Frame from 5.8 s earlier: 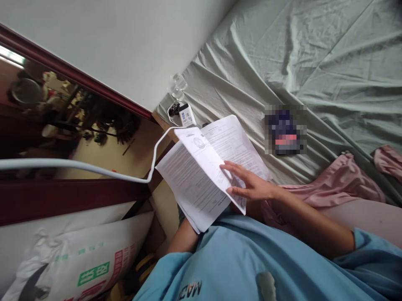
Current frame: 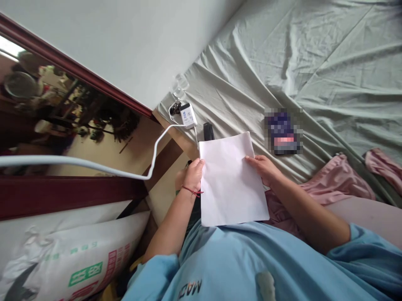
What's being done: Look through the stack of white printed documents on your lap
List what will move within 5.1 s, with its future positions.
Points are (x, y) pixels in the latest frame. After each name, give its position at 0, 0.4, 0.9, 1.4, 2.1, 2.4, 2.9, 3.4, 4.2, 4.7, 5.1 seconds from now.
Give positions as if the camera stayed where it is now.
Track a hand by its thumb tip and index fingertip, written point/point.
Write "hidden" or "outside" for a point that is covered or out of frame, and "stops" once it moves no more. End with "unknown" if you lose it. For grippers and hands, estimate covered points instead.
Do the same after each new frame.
stack of white printed documents: (232, 180) (232, 183) (234, 181) (234, 182) (236, 182) (237, 180) (240, 175) (241, 175) (241, 173) (249, 170) (231, 165)
left hand: (209, 159)/(206, 163) (208, 162)/(205, 167) (209, 160)/(207, 164) (204, 155)/(202, 156) (202, 150)/(202, 152) (205, 149)/(203, 153) (206, 147)/(207, 149) (203, 148)/(212, 138) (200, 152)/(199, 144) unknown
right hand: (241, 156)/(245, 164) (238, 160)/(242, 167) (243, 157)/(246, 164) (245, 158)/(249, 166) (250, 155)/(250, 161) (252, 154)/(251, 161) (257, 151)/(258, 159) (257, 151)/(259, 159) (254, 150)/(257, 158) (269, 143)/(268, 148) (251, 152)/(253, 157)

